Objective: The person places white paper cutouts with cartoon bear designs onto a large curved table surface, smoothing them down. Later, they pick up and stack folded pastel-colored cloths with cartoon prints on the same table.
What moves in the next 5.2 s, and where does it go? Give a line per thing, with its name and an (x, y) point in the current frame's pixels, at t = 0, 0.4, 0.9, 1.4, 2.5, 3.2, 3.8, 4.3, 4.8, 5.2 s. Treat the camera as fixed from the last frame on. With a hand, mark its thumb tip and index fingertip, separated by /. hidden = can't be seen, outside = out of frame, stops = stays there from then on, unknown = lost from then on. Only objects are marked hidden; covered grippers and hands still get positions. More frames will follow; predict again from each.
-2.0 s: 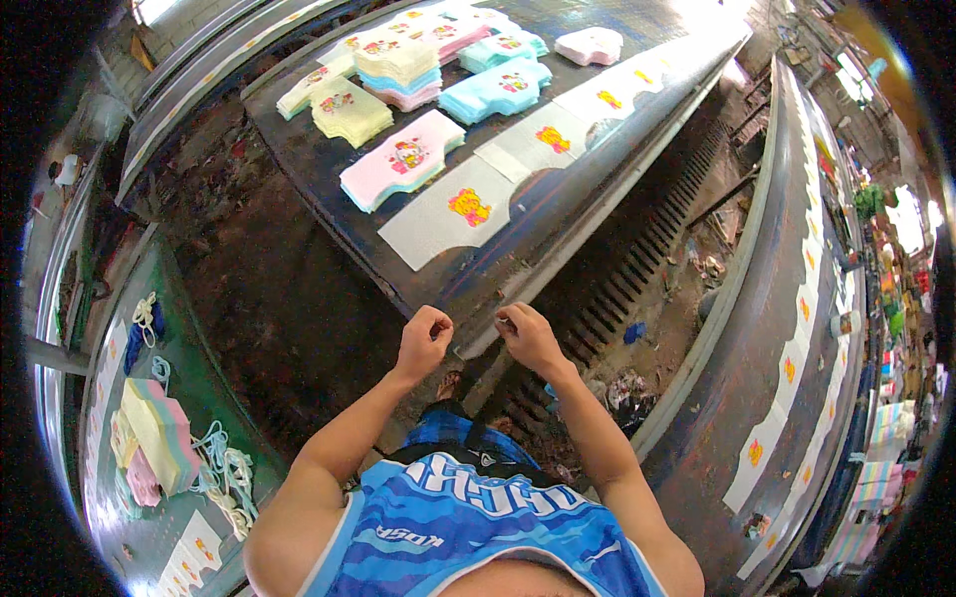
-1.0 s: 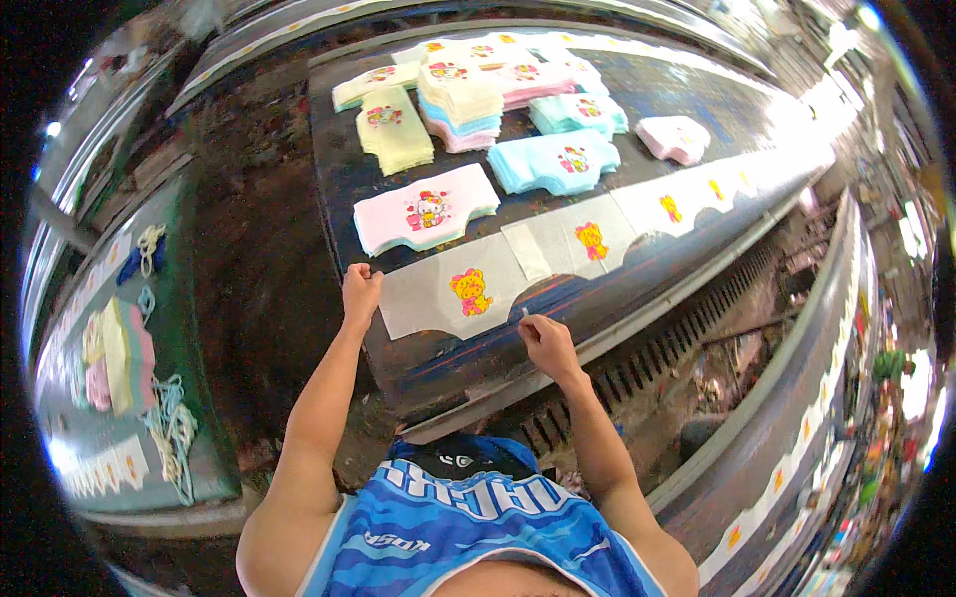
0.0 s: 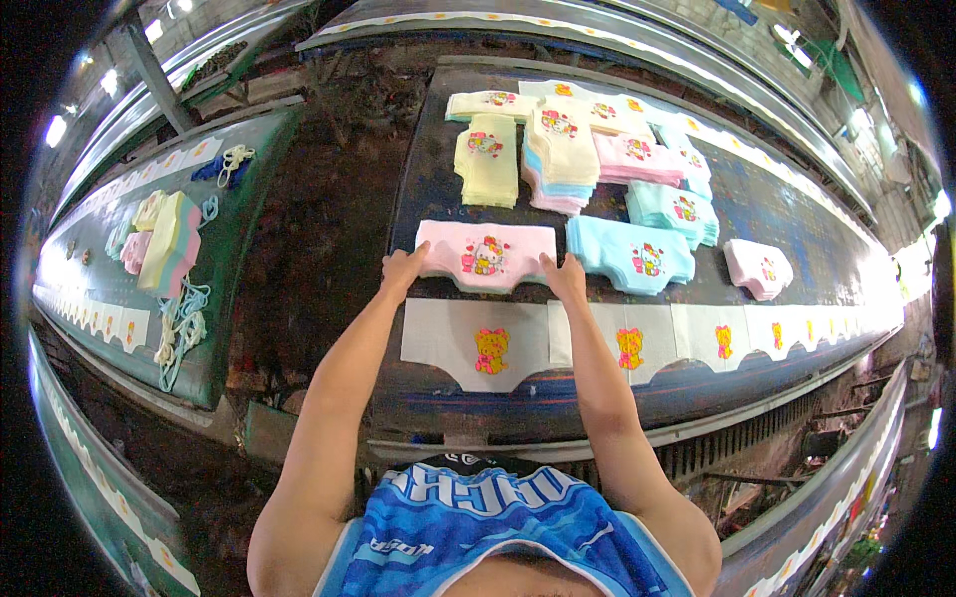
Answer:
pink-topped stack of mixed pastel cloths: (485, 255) (486, 258) (468, 231) (468, 230) (472, 174) stops
stack of light blue printed cloths: (633, 254) (633, 254) (633, 254) (633, 254) (633, 254) (633, 254) (633, 254) (621, 256) (624, 257) (654, 230)
left hand: (426, 244)/(406, 256) (448, 249)/(422, 248) (424, 212)/(399, 200) (421, 214)/(404, 207) (435, 170)/(418, 171) (437, 237)/(433, 234) (535, 258)/(533, 262) (585, 234)/(573, 242) (582, 241)/(555, 239) (594, 218)/(583, 216)
right hand: (542, 254)/(565, 256) (528, 251)/(547, 260) (515, 237)/(541, 232) (517, 226)/(541, 217) (521, 166)/(521, 153) (547, 247)/(556, 234) (670, 269)/(679, 266) (651, 255)/(658, 264) (655, 254)/(661, 255) (692, 221)/(691, 213)

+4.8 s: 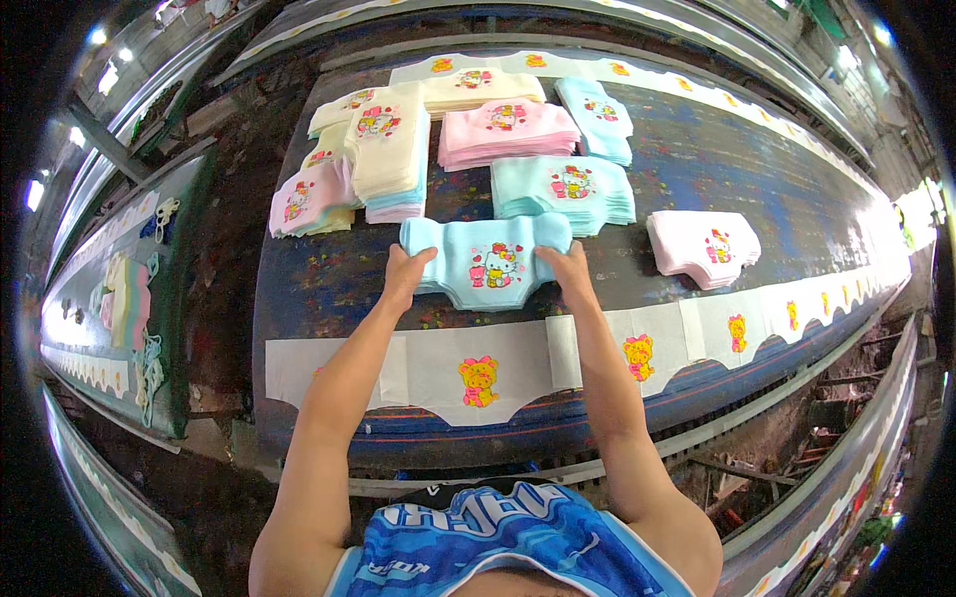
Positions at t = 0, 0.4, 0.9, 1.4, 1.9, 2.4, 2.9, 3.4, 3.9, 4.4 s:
stack of light blue printed cloths: (487, 261) (503, 227) (526, 225) (515, 223) (517, 116) (503, 127) stops
left hand: (434, 249)/(413, 248) (432, 224)/(429, 220) (488, 249)/(458, 244) (491, 253)/(489, 241) (469, 161)/(466, 153) (476, 179)/(474, 181) (389, 305)/(386, 299) (376, 334)/(376, 329) (564, 314)/(565, 312) (645, 228)/(636, 240)
right hand: (538, 248)/(556, 245) (562, 204)/(572, 190) (552, 201)/(573, 177) (524, 198)/(541, 163) (551, 57)/(572, 44) (576, 176)/(588, 163) (560, 307)/(564, 299) (550, 352)/(554, 344) (674, 312)/(676, 308) (731, 231)/(742, 244)

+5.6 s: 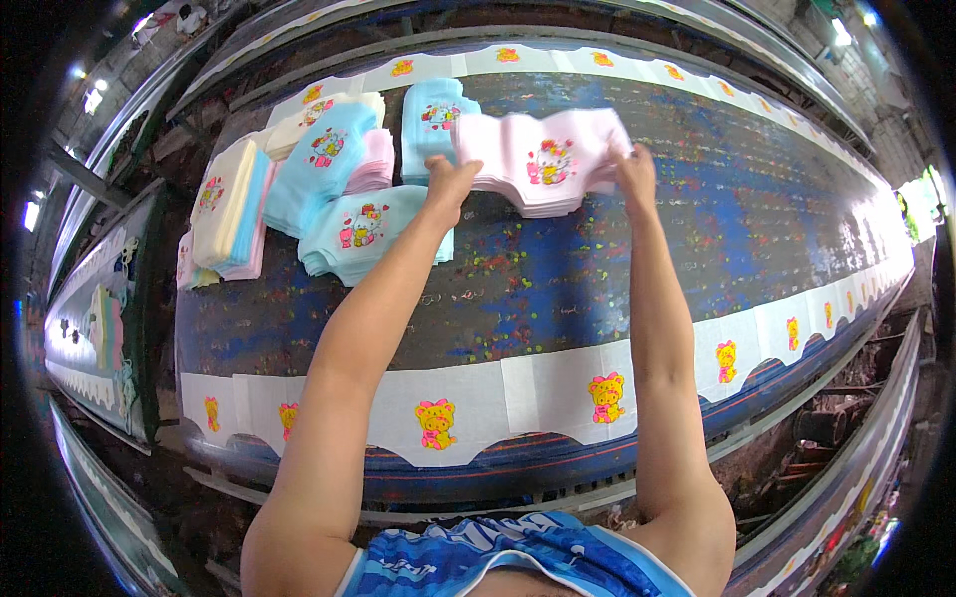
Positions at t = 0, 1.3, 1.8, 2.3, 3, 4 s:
white cutout with yellow bear print: (211, 409) (211, 409) (218, 406) (196, 404) (214, 334) (204, 338)
left hand: (487, 160)/(448, 157) (214, 373)/(212, 370) (206, 372)/(202, 368) (180, 371)/(181, 371) (199, 315)/(190, 308) (237, 368)/(236, 368)
right hand: (606, 149)/(631, 147) (334, 349)/(330, 341) (260, 381)/(253, 368) (255, 377)/(249, 368) (274, 304)/(278, 298) (355, 369)/(348, 362)

